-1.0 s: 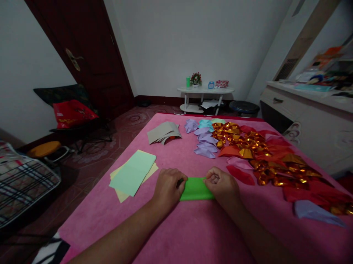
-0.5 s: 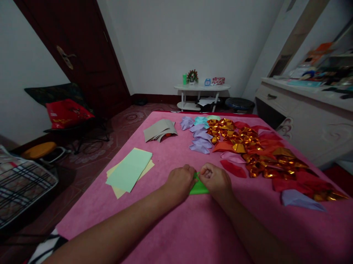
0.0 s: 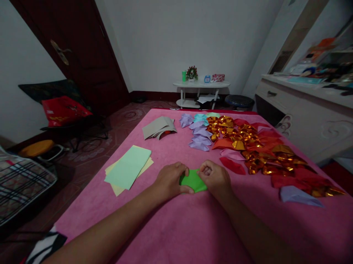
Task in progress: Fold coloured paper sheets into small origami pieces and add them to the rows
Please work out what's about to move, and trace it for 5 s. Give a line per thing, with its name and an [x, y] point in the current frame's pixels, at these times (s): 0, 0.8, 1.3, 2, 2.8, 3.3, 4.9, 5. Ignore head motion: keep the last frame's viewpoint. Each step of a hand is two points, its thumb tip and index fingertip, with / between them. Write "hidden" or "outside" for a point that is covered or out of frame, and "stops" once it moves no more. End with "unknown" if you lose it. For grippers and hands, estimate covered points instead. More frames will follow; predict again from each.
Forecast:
bright green paper sheet: [194, 180] [191, 174] [199, 168] [193, 154] [189, 159] [200, 166] [176, 163] [179, 177]
left hand: [196, 195]/[187, 177] [185, 171]/[180, 175] [189, 167]/[186, 173] [187, 167]/[184, 168] [179, 161]/[177, 175] [191, 170]/[189, 184] [176, 159]/[179, 169] [180, 166]/[178, 178]
right hand: [201, 172]/[201, 173] [203, 164]/[208, 160] [187, 173]/[188, 169] [202, 163]/[202, 177] [198, 168]/[201, 183] [197, 169]/[202, 183] [197, 169]/[193, 167] [196, 172]/[203, 149]

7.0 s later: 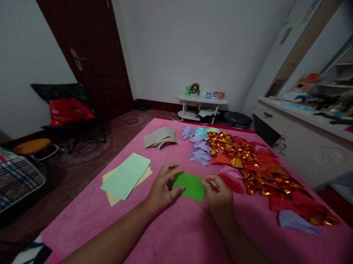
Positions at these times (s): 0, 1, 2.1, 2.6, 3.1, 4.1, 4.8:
bright green paper sheet: [189, 186] [188, 187] [180, 179] [184, 174] [186, 170] stops
left hand: [185, 186]/[185, 171] [182, 201]/[187, 203] [175, 194]/[170, 196] [178, 185]/[176, 182] [178, 181]/[179, 183] stops
right hand: [203, 181]/[204, 182] [204, 189]/[197, 188] [193, 182]/[193, 184] [196, 178]/[196, 181] [199, 179]/[199, 181] [195, 181]/[195, 181] [198, 179]/[198, 184]

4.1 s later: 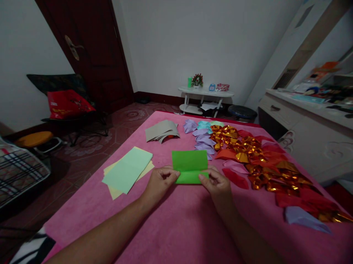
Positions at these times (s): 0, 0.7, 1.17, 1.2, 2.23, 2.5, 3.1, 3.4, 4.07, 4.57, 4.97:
left hand: [181, 174]/[181, 181] [180, 176]/[181, 178] [181, 175]/[181, 179] [181, 175]/[181, 179] [180, 175]/[179, 178] [179, 174]/[179, 179] [179, 175]/[176, 180] [178, 175]/[171, 179] [178, 181]/[184, 180] [190, 183]/[188, 175] [195, 186]/[185, 177]
right hand: [199, 176]/[199, 176] [202, 174]/[202, 179] [203, 172]/[202, 174] [204, 172]/[202, 174] [204, 172]/[207, 175] [205, 172]/[208, 176] [204, 172]/[207, 177] [202, 175]/[208, 179] [199, 177]/[203, 175] stops

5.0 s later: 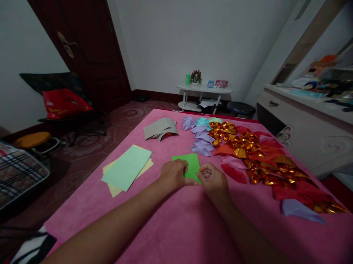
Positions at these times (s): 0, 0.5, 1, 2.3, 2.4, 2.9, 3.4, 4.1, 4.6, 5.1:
bright green paper sheet: [189, 167] [187, 170] [188, 168] [187, 165] [187, 166] [194, 165] [195, 164] [191, 168] [188, 180] [190, 185]
left hand: [194, 182]/[184, 173] [181, 183]/[182, 172] [182, 179]/[180, 174] [183, 179]/[182, 180] [181, 177]/[181, 179] [174, 168]/[179, 165] [176, 169]/[182, 170] [180, 166]/[176, 170] [183, 171]/[179, 182] unknown
right hand: [199, 173]/[201, 172] [201, 173]/[201, 172] [163, 199]/[176, 165] [195, 178]/[191, 180] [196, 178]/[193, 180] [209, 168]/[206, 179] [198, 174]/[196, 183] [196, 177]/[198, 194] [188, 185]/[193, 162] [198, 180]/[202, 180]

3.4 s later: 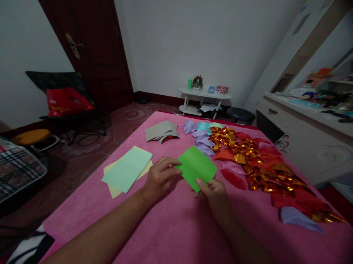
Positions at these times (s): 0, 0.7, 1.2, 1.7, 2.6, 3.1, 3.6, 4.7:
bright green paper sheet: [196, 168] [192, 172] [188, 183] [190, 189] [201, 175] [197, 174] [192, 189] [188, 184]
left hand: [177, 172]/[183, 173] [181, 169]/[177, 174] [185, 174]/[180, 186] unknown
right hand: [199, 178]/[196, 187] [196, 181]/[198, 199] [189, 189]/[194, 166] [199, 184]/[203, 184] [203, 177]/[203, 174] [200, 178]/[203, 170] [202, 176]/[202, 174] [197, 182]/[197, 171]

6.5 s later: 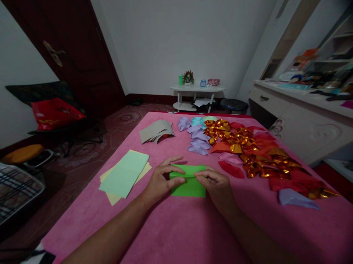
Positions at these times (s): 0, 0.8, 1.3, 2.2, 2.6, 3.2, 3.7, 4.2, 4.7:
left hand: [186, 180]/[186, 174] [185, 175]/[184, 177] [189, 180]/[187, 181] [188, 179]/[186, 183] [188, 181]/[188, 183] [181, 173]/[181, 178] [184, 177]/[184, 182] [186, 180]/[186, 184] [185, 183]/[188, 185]
right hand: [198, 176]/[195, 178] [198, 177]/[199, 179] [192, 182]/[192, 181] [196, 182]/[197, 183] [196, 180]/[198, 182] [197, 182]/[195, 170] [201, 180]/[201, 174] [199, 181]/[199, 184] [199, 180]/[200, 182]

